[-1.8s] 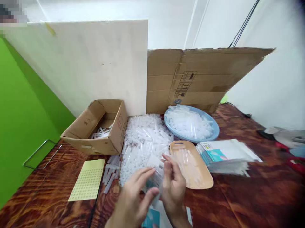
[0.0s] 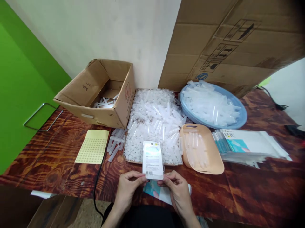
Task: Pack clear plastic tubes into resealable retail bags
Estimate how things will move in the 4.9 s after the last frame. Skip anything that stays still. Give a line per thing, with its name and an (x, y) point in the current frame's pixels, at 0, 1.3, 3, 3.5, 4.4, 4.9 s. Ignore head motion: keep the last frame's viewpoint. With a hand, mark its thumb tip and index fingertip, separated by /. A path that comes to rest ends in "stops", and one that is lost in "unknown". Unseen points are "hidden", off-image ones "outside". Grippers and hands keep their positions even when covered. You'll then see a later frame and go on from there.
clear retail bag with teal and white card: (161, 192) (161, 192) (161, 192) (173, 188) (156, 184) (156, 183)
clear plastic tube: hidden hidden hidden (201, 145) (171, 162) (164, 175)
left hand: (147, 176)/(145, 176) (137, 165)/(140, 177) (163, 173)/(164, 177) (167, 190)/(166, 173) (159, 173)/(160, 177) (158, 174)/(157, 171)
right hand: (163, 176)/(165, 180) (163, 167)/(163, 178) (223, 167)/(218, 164) (200, 146)/(202, 142) (179, 165)/(178, 163) (181, 144)/(173, 144)

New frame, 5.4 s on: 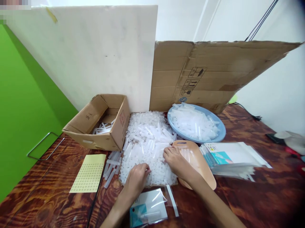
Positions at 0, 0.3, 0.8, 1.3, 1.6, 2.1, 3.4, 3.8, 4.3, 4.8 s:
clear retail bag with teal and white card: (150, 207) (150, 207) (150, 207) (150, 207) (150, 207) (150, 207) (150, 207) (150, 207) (139, 226) (148, 225)
clear plastic tube: hidden (155, 165) (151, 166) (153, 170) (151, 171) (173, 159) (166, 174) (160, 188) (191, 207) hidden
left hand: (149, 169)/(150, 171) (147, 164)/(151, 162) (149, 169)/(151, 168) (149, 169)/(147, 177) (149, 167)/(145, 181) (134, 134)/(134, 134) (154, 174)/(155, 172) (154, 192)/(158, 189) (136, 226)/(135, 220) (144, 213)/(150, 211)
right hand: (168, 157)/(166, 159) (157, 165)/(155, 164) (154, 166)/(153, 167) (156, 171)/(155, 173) (154, 173)/(153, 178) (169, 157)/(169, 157) (163, 171)/(162, 174) (163, 183)/(165, 190) (193, 207)/(194, 197) (173, 213)/(159, 209)

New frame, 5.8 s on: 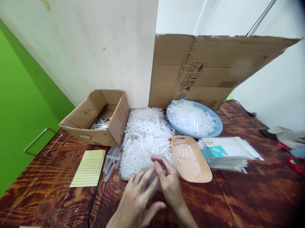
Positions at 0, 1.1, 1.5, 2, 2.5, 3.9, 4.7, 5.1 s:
clear retail bag with teal and white card: (151, 174) (155, 183) (156, 166) (151, 153) (148, 167) (147, 182) (146, 189) (144, 191)
left hand: (156, 195)/(158, 174) (100, 108)/(101, 107) (149, 167)/(150, 152) (141, 155)/(145, 152) (138, 178)/(140, 179) (141, 191)/(140, 207) (145, 199)/(144, 196) (149, 205)/(150, 199)
right hand: (157, 164)/(153, 159) (156, 163)/(150, 164) (168, 148)/(161, 144) (160, 150)/(158, 148) (161, 176)/(157, 178) (158, 192)/(159, 202) (162, 189)/(162, 200) (153, 198)/(152, 193)

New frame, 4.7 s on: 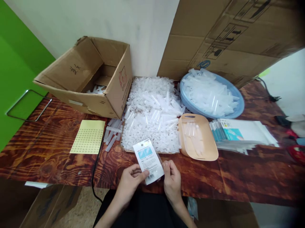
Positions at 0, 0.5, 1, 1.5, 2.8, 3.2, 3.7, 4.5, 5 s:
clear retail bag with teal and white card: (148, 161) (149, 166) (163, 182) hidden hidden hidden hidden hidden hidden
clear retail bag with teal and white card: hidden hidden hidden hidden (155, 133) (146, 156) (146, 171) (142, 170) (150, 172)
clear plastic tube: hidden hidden hidden hidden (167, 162) (171, 145) (158, 170) (145, 177) hidden
left hand: (147, 170)/(145, 167) (154, 179)/(153, 172) (164, 197)/(160, 193) (152, 151)/(151, 160) (156, 129)/(158, 136) (140, 150)/(138, 157) (142, 158)/(136, 168) (136, 157)/(135, 166) (145, 148)/(147, 147)
right hand: (165, 163)/(164, 171) (159, 174)/(157, 168) (180, 182)/(166, 158) (259, 186)/(248, 176) (173, 160)/(164, 150) (177, 145)/(171, 143) (168, 164)/(167, 167) (165, 177)/(158, 175) (172, 142)/(171, 145)

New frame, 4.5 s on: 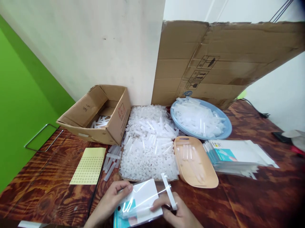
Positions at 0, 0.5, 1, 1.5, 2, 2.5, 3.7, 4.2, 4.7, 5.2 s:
clear retail bag with teal and white card: (141, 203) (150, 205) (150, 205) (150, 205) (150, 205) (150, 205) (150, 205) (150, 205) (150, 205) (150, 214)
clear plastic tube: (141, 208) hidden hidden hidden hidden hidden (151, 222) (151, 222) hidden hidden
clear plastic tube: hidden hidden (154, 169) (152, 174) (156, 169) (176, 156) (155, 160) (161, 173) (156, 201) (187, 196)
left hand: (133, 185)/(132, 196) (143, 175)/(145, 174) (149, 169)/(149, 169) (148, 172)/(145, 177) (154, 164)/(150, 169) (142, 130)/(142, 129) (149, 160)/(149, 160) (153, 179)/(152, 169) (151, 205)/(153, 198) (145, 221)/(143, 216)
right hand: (161, 208)/(155, 206) (169, 167)/(169, 170) (159, 171)/(153, 167) (158, 172)/(154, 173) (160, 167)/(157, 168) (170, 155)/(169, 152) (161, 163)/(157, 160) (161, 172)/(157, 171) (159, 197)/(158, 204) (188, 196)/(188, 184)

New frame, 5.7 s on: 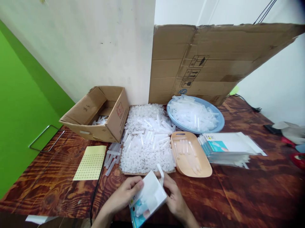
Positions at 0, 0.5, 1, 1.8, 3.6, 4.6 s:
clear retail bag with teal and white card: (147, 198) (146, 188) (147, 175) (152, 201) (159, 184) (149, 153)
left hand: (145, 182)/(144, 192) (143, 172)/(142, 183) (140, 167)/(142, 174) (151, 168)/(156, 168) unknown
right hand: (157, 188)/(151, 185) (159, 173)/(153, 170) (168, 166)/(164, 159) (150, 172)/(146, 177) (163, 163)/(158, 157) (157, 155)/(157, 151)

